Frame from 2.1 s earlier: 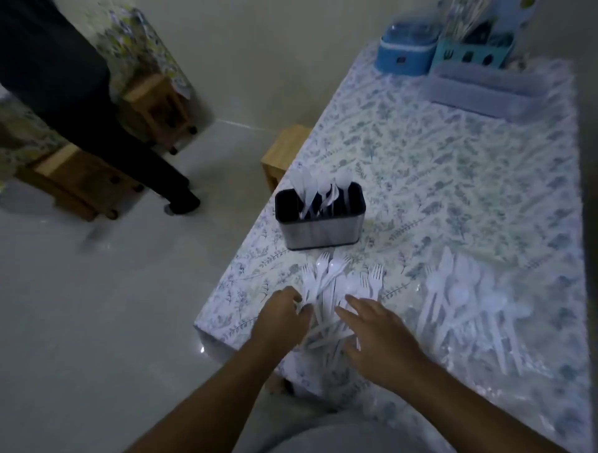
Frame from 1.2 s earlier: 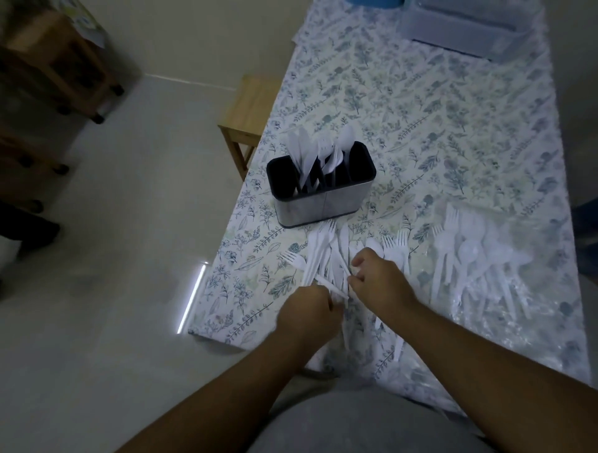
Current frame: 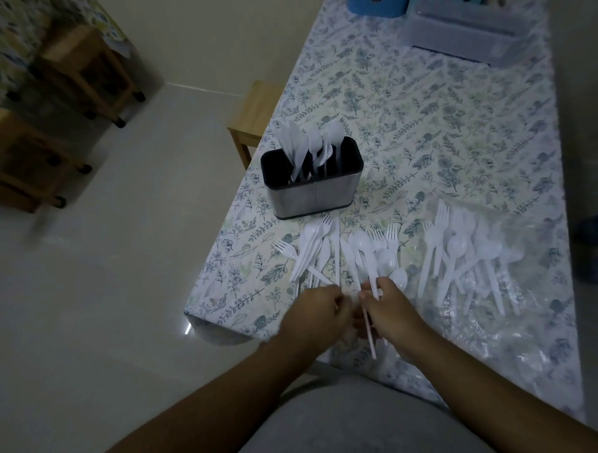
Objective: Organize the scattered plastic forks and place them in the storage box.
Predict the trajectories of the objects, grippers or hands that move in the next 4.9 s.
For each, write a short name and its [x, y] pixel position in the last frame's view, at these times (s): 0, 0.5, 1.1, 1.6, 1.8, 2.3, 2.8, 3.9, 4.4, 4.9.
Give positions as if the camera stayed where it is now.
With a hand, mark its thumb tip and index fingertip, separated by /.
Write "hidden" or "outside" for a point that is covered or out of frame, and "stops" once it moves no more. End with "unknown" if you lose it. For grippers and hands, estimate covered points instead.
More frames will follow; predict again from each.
bunch of white plastic knives: [364, 285] [375, 283] [397, 292] [397, 294] [410, 297] [401, 293] [375, 296] [367, 292] [387, 291] [426, 306]
left hand: [341, 291]/[334, 301] [329, 292]/[320, 304] [342, 264]/[330, 263] [380, 291]/[369, 304] [373, 276]/[352, 287] [358, 284]/[343, 295] [356, 293]/[352, 307] [299, 286]/[287, 289] [371, 303]/[365, 316] [364, 297]/[353, 261]
right hand: [364, 289]/[361, 287] [365, 287]/[355, 289] [385, 295]/[380, 294] [388, 280]/[379, 298] [401, 279]/[390, 299] [382, 284]/[375, 291] [360, 289]/[350, 289] [351, 277]/[350, 289] [372, 275]/[369, 292] [410, 291]/[408, 300]

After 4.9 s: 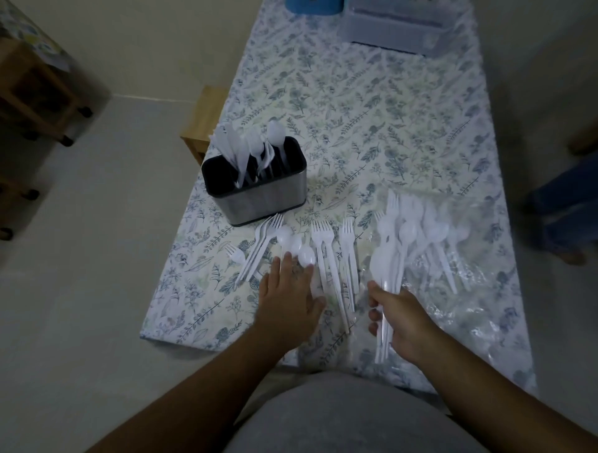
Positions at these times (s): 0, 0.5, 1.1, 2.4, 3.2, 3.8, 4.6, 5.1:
bunch of white plastic knives: [386, 294] [385, 297] [374, 293] [343, 281] [303, 234] [260, 186] [242, 162] [249, 167]
left hand: [323, 294]/[309, 260] [341, 295]/[326, 305] [323, 300]/[313, 312] [289, 282]/[263, 252] [295, 242]/[297, 235] [257, 194]/[265, 188] [215, 184]/[217, 169] [240, 259]/[239, 270]
right hand: [366, 283]/[366, 291] [362, 285]/[359, 295] [348, 285]/[345, 290] [325, 262]/[323, 286] [301, 236]/[303, 239] [264, 197]/[252, 188] [258, 187]/[266, 160] [289, 268]/[286, 260]

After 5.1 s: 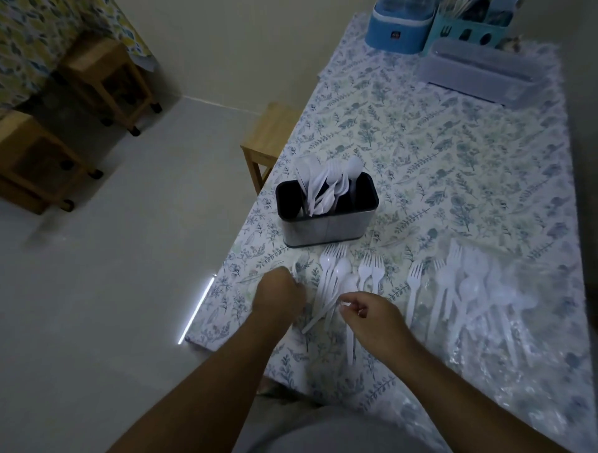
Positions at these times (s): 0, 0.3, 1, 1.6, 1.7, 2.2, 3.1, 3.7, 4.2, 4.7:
bunch of white plastic forks: [332, 271] [351, 287] [373, 292] [386, 308] [390, 307] [384, 308] [412, 312] [437, 336] [421, 334] [396, 328]
left hand: [292, 282]/[291, 294] [338, 293]/[343, 302] [340, 271]/[345, 277] [329, 285]/[325, 292] [328, 281]/[323, 285] [375, 318]/[385, 319] [397, 322]/[404, 313] [416, 309]/[416, 306] [404, 331]/[411, 322] [353, 303]/[343, 294]
right hand: [343, 304]/[339, 294] [348, 286]/[342, 299] [364, 289]/[352, 292] [380, 309]/[369, 314] [383, 308]/[371, 313] [386, 306]/[364, 307] [410, 314]/[395, 317] [433, 331]/[419, 335] [414, 324]/[410, 340] [390, 321]/[384, 322]

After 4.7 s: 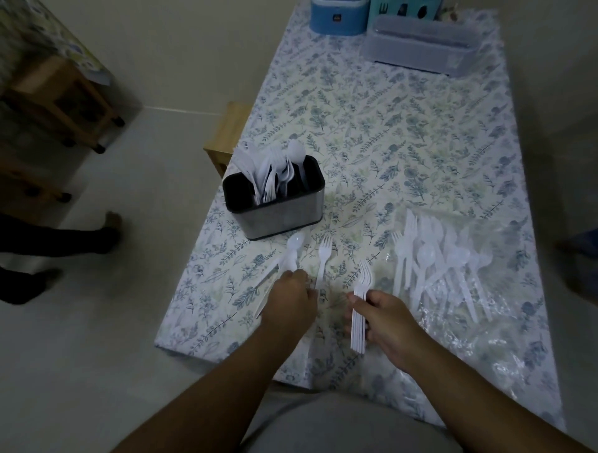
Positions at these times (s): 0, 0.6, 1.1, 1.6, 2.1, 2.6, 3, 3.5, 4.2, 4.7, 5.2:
bunch of white plastic forks: [361, 304] [365, 291] [343, 274] [313, 189] [289, 154] [282, 180] stops
bunch of white plastic spoons: [288, 264] [288, 264] [288, 264] [288, 264] [288, 264] [283, 264] [326, 274] [333, 289] [348, 292] [338, 283] [339, 255]
left hand: [315, 285]/[306, 278] [353, 309]/[358, 281] [343, 276]/[343, 277] [299, 199]/[307, 192] [282, 160]/[282, 154] [266, 275]/[262, 276] [312, 300]/[303, 312] [324, 298]/[316, 312] [316, 289]/[323, 272] [333, 276]/[336, 285] [334, 255]/[341, 251]
right hand: [351, 297]/[346, 299] [362, 288]/[350, 287] [337, 288]/[332, 297] [311, 201]/[299, 200] [292, 165]/[292, 176] [315, 249]/[309, 242] [311, 280]/[310, 292] [328, 287]/[323, 283] [347, 287]/[334, 277] [341, 283]/[336, 261] [337, 265]/[342, 244]

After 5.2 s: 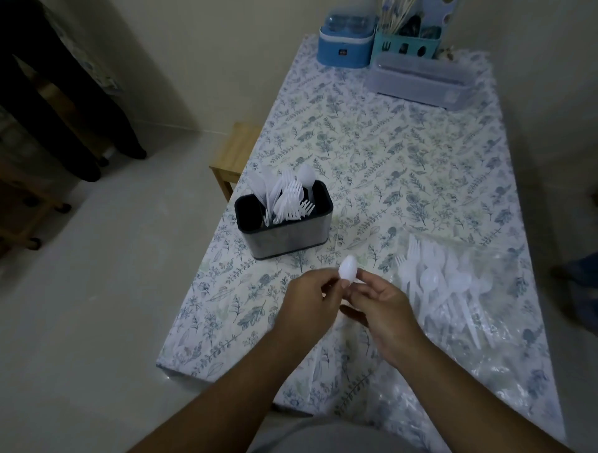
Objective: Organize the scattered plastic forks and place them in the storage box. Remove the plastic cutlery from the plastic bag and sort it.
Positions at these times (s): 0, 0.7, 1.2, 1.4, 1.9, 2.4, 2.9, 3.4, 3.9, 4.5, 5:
bunch of white plastic spoons: [346, 277] [325, 166] [323, 203] stops
clear plastic bag of white cutlery: [455, 306] [455, 306] [463, 308] [465, 318] [464, 313] [455, 313] [455, 312] [453, 314] [421, 310] [430, 311] [425, 321]
left hand: [343, 278]/[349, 274] [315, 164]/[312, 149] [403, 373]/[412, 358] [378, 351]/[404, 342] [357, 374]/[369, 341] [352, 385]/[371, 356] [354, 395]/[369, 363] [332, 360]/[352, 347] [329, 303]/[327, 297] [344, 305]/[343, 285] [337, 321]/[346, 305]
right hand: [345, 287]/[349, 267] [331, 174]/[332, 159] [428, 341]/[419, 338] [428, 397]/[421, 371] [378, 374]/[383, 344] [389, 349]/[387, 354] [391, 350]/[390, 351] [423, 319]/[421, 315] [410, 310]/[402, 282] [436, 300]/[432, 297] [447, 305]/[437, 301]

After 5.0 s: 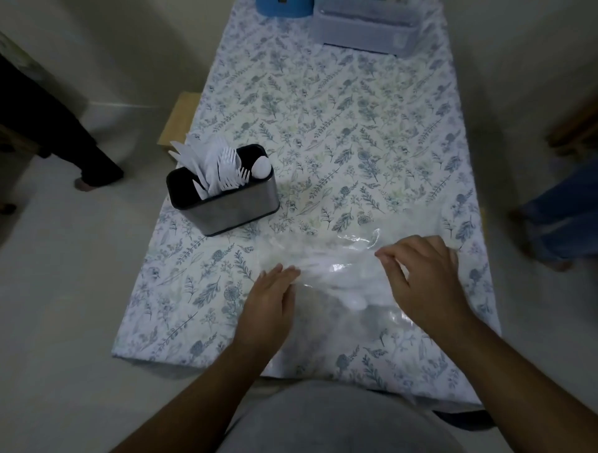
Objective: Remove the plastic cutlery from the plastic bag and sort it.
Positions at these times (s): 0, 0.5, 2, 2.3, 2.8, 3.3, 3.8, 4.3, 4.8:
clear plastic bag of white cutlery: [355, 276] [349, 281] [358, 283] [364, 284] [359, 288] [363, 283] [358, 286] [351, 290] [365, 294]
left hand: [289, 288]/[298, 271] [269, 291]/[280, 258] [276, 294]/[273, 266] [276, 297]/[274, 268] [254, 275]/[257, 289] [269, 271]/[264, 278] [279, 283]/[259, 270] [291, 311]/[288, 286] [335, 312]/[317, 268]
right hand: [389, 258]/[382, 255] [362, 280]/[355, 269] [341, 275]/[333, 267] [327, 279]/[316, 268] [314, 290]/[308, 276] [286, 296]/[305, 294] [268, 307]/[298, 298] [319, 287]/[314, 300] [343, 296]/[320, 297]

